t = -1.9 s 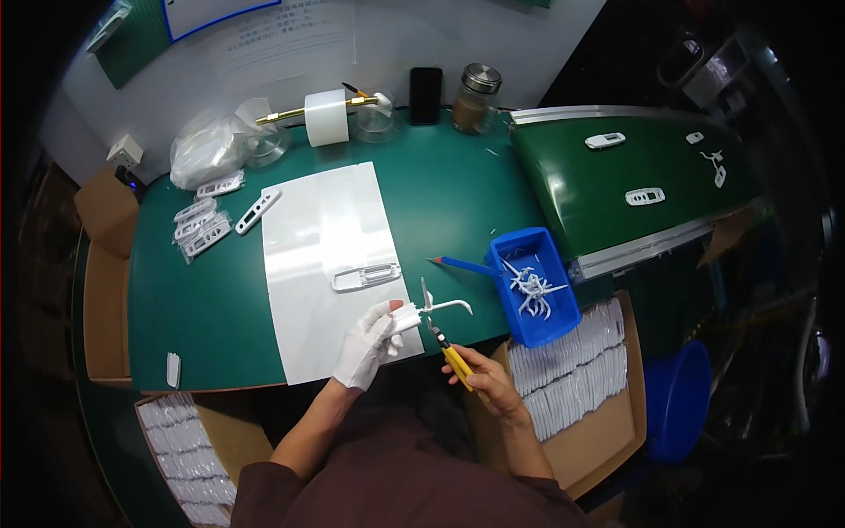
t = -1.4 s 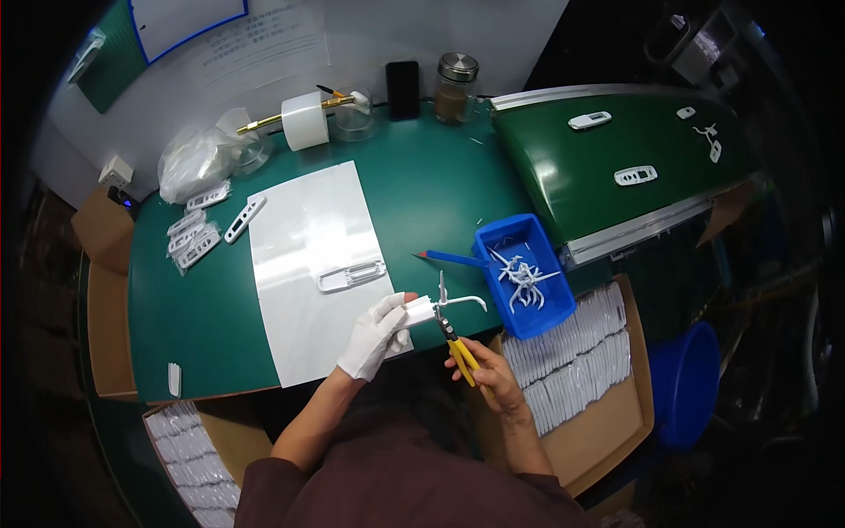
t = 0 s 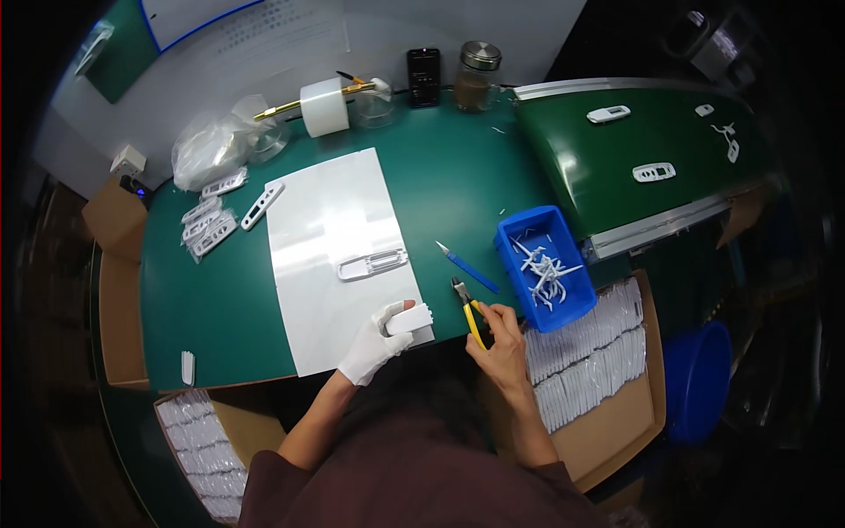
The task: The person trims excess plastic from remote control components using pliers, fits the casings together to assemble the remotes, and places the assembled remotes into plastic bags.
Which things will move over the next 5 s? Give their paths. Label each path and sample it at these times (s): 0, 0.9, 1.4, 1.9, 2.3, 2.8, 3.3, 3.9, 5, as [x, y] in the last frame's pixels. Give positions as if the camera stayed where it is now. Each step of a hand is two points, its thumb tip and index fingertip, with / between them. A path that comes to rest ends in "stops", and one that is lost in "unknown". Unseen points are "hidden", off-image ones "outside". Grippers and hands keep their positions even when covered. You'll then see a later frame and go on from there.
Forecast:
yellow-handled cutting pliers: [470, 308] [458, 284] stops
small white battery cover: [411, 319] [406, 339] [412, 344] [420, 333] [420, 334] [426, 328] [402, 300] [363, 306] [362, 307]
white remote back casing: [372, 264] [372, 264] [372, 264] [375, 263] [375, 258] [372, 255] [386, 321] [376, 332] [388, 331]
left hand: [411, 337]/[411, 303] [399, 356]/[406, 322] [401, 357]/[407, 324] [363, 299]/[348, 266] [364, 284]/[349, 259] [356, 271]/[351, 269] [369, 338]/[367, 337] [372, 349]/[374, 343] [372, 341]/[366, 342]
right hand: [474, 337]/[483, 303] [433, 322]/[432, 313] [428, 334]/[420, 335] [438, 326]/[427, 326] [438, 327]/[427, 327] [442, 324]/[431, 324] [415, 313]/[415, 306] [379, 316]/[376, 311] [622, 180]/[632, 178]

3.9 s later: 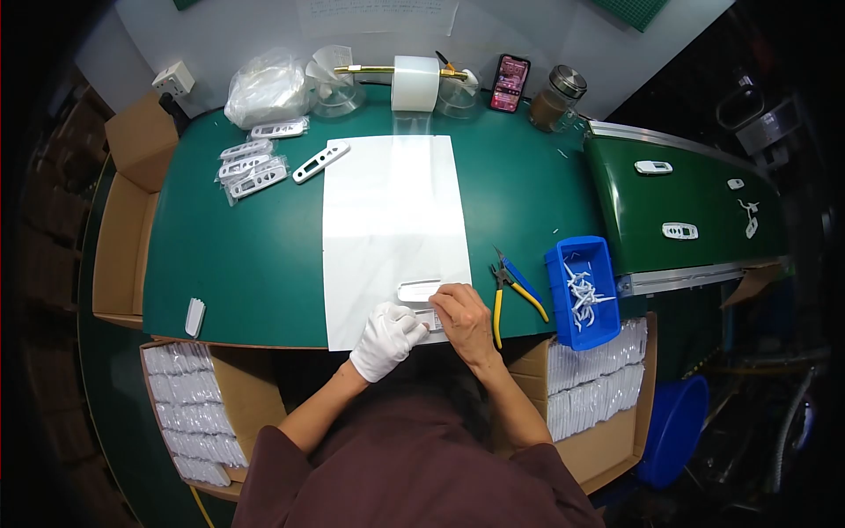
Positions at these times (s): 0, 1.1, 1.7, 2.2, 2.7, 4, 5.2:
yellow-handled cutting pliers: [508, 290] [508, 290] [508, 290] [508, 290] [508, 290] [557, 324] [593, 313]
white remote back casing: [422, 319] [440, 320] stops
white remote front casing with button holes: [680, 231] [678, 231] [574, 264] [498, 336] [475, 288] [532, 293] [354, 216]
left hand: [417, 335]/[422, 330] [423, 328]/[419, 328] [470, 330]/[473, 304] [473, 329]/[479, 336] [480, 316]/[480, 303] [530, 315]/[532, 294] [343, 235]/[345, 213]
right hand: [438, 304]/[437, 299] [665, 232]/[673, 233] [596, 292]/[599, 288] [532, 348]/[535, 332] [503, 339]/[530, 296] [563, 347]/[576, 315] [589, 328]/[594, 303]

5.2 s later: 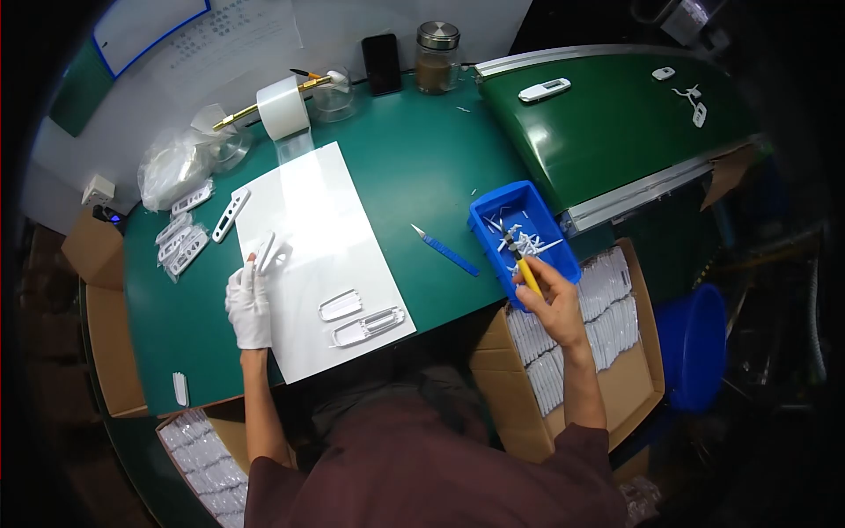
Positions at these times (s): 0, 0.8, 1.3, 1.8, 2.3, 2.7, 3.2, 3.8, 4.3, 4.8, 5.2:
yellow-handled cutting pliers: [524, 268] [555, 117] [502, 165] [447, 269] [472, 286] [485, 288] [513, 282] [542, 269] [437, 278] [427, 271] [427, 271]
white remote back casing: [544, 90] [544, 90] [472, 123] [419, 217] [440, 242] [468, 250] [498, 244] [471, 231] [381, 270] [388, 309] [365, 317]
left hand: [258, 277]/[254, 256] [255, 283]/[239, 267] [261, 284]/[241, 266] [395, 257]/[387, 213] [426, 277]/[435, 248] [451, 280]/[461, 255] [480, 267]/[491, 250] [461, 266]/[472, 245] [384, 310]/[390, 283] [363, 331]/[361, 291] [347, 331]/[336, 302]
right hand: [521, 287]/[522, 257] [559, 130]/[569, 105] [518, 183]/[514, 147] [472, 289]/[458, 248] [489, 310]/[486, 266] [497, 312]/[498, 267] [522, 304]/[522, 266] [554, 268]/[525, 262] [438, 301]/[450, 265] [411, 296]/[404, 283] [395, 304]/[386, 303]

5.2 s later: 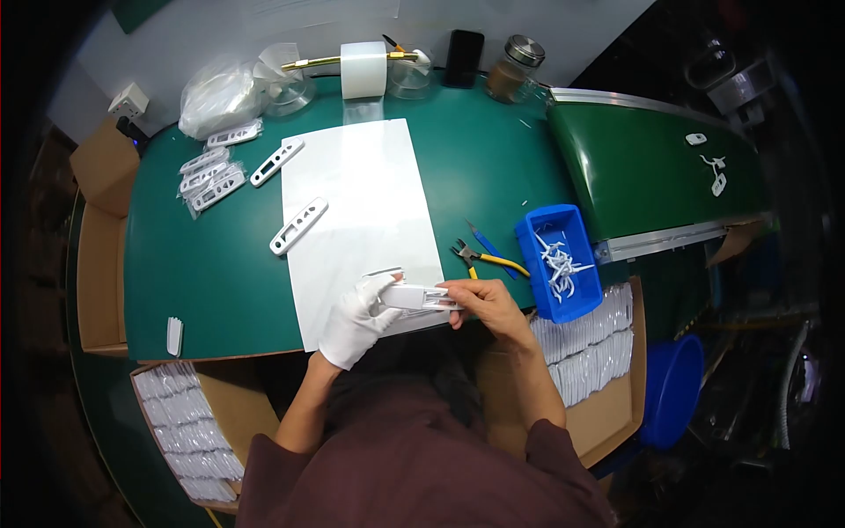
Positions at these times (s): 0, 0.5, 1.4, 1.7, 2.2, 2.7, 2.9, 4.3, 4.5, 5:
white remote back casing: [420, 297] [391, 246] stops
left hand: [396, 307]/[394, 276] [330, 268]/[328, 251] [333, 268]/[332, 254] stops
right hand: [452, 290]/[438, 288] [413, 255]/[406, 243] unknown

